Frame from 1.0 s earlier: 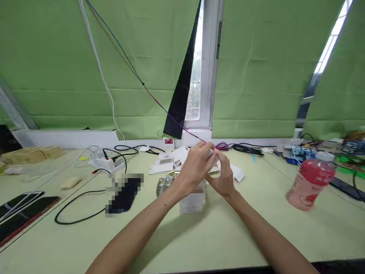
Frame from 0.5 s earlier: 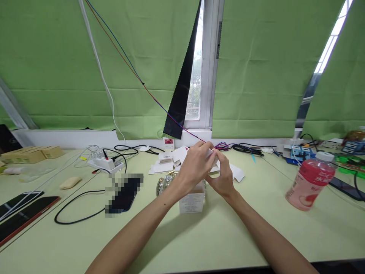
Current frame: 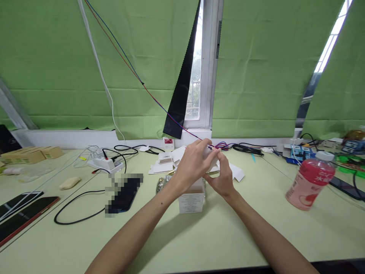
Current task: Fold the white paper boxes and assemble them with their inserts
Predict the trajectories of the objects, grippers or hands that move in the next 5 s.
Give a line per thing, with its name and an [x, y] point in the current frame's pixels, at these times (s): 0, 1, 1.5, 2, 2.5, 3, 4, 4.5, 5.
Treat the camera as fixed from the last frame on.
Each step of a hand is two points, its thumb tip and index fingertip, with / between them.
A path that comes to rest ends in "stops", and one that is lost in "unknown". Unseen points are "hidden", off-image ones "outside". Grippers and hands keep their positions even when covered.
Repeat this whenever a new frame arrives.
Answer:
white printed paper box: [191, 199] [191, 199] [191, 199] [191, 199] [193, 199] [196, 202] [199, 205] [195, 208] [192, 206]
folded white paper insert: [212, 160] [209, 156] [210, 155] [213, 152] [212, 153] [212, 153] [210, 155] [212, 155] [208, 159]
left hand: [217, 149]/[214, 149] [215, 148]/[216, 147] [193, 169]/[190, 174] [186, 187]/[187, 191] [186, 185]/[189, 189] [191, 194]/[195, 187] [197, 203]/[196, 190] [192, 196]/[184, 199] [194, 200]/[185, 201]
right hand: [202, 169]/[216, 149] [204, 166]/[217, 149] [204, 165]/[218, 148] [207, 162]/[220, 149] [206, 162]/[218, 150] [205, 163]/[217, 151] [204, 165]/[216, 151] [207, 161]/[216, 151] [211, 157]/[204, 156]

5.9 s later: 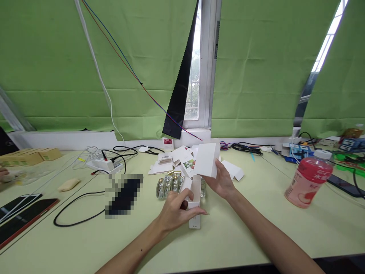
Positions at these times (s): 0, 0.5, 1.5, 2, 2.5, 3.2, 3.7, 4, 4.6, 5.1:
white printed paper box: [194, 204] [196, 207] [196, 210] stops
folded white paper insert: [206, 160] [205, 165] [201, 171] [202, 171] [201, 170] [198, 172] [197, 174] stops
left hand: [207, 213]/[191, 204] [208, 213]/[192, 207] [198, 203]/[195, 208] [199, 204]/[196, 204] [200, 202]/[195, 201] [200, 202]/[192, 198] [200, 201]/[192, 196] stops
right hand: [215, 157]/[200, 157] [214, 164]/[194, 164] [208, 172]/[190, 170] [206, 172]/[192, 169] [204, 171]/[195, 166] [199, 174]/[196, 166] [196, 176]/[198, 167] [196, 177]/[198, 168] [195, 178]/[199, 168] [194, 180]/[199, 169]

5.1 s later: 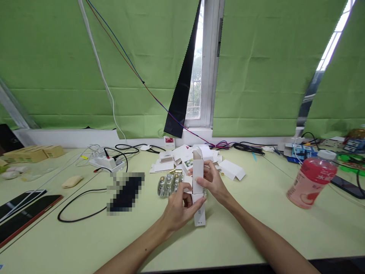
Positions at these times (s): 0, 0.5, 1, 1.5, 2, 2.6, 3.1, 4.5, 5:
folded white paper insert: [198, 175] [197, 176] [196, 176] [194, 177] [193, 178] [192, 178] stops
right hand: [196, 179]/[201, 168] [195, 180]/[200, 169] [194, 182]/[199, 170] [193, 183]/[197, 170] [193, 186]/[197, 172] [193, 188]/[196, 172] [194, 190]/[196, 173] [195, 195]/[197, 175] [199, 193]/[195, 176]

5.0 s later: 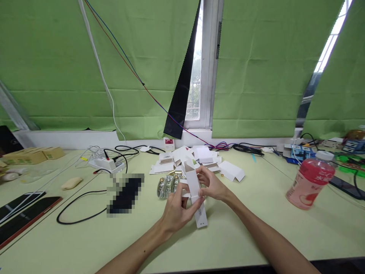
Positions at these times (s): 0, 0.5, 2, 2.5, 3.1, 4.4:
right hand: [199, 194]/[195, 177] [198, 184]/[192, 173] [194, 185]/[193, 167] [193, 186]/[192, 169] [193, 187]/[191, 168] [194, 184]/[192, 165]

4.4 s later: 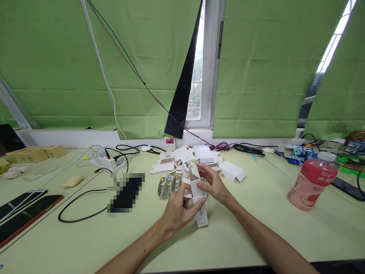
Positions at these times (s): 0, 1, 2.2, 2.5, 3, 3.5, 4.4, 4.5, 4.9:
left hand: [201, 199]/[192, 196] [200, 199]/[191, 197] [201, 199]/[192, 196] [201, 199]/[191, 197] [201, 198]/[191, 196] [199, 198]/[189, 191] [200, 198]/[193, 185] stops

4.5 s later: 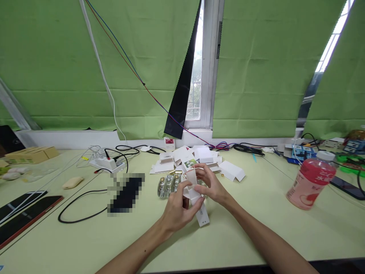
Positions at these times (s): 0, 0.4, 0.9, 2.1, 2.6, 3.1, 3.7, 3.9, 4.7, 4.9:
left hand: [200, 198]/[193, 187] [200, 198]/[193, 187] [199, 198]/[193, 187] [200, 198]/[194, 189] [200, 198]/[194, 189] [200, 198]/[194, 192] [200, 198]/[194, 194] stops
right hand: [193, 189]/[194, 169] [194, 189]/[193, 162] [193, 187]/[188, 167] [194, 189]/[195, 172] [193, 190]/[195, 173] [193, 191]/[195, 174] [194, 191]/[195, 178] [193, 192]/[195, 179] [193, 191]/[197, 179] [193, 191]/[198, 181]

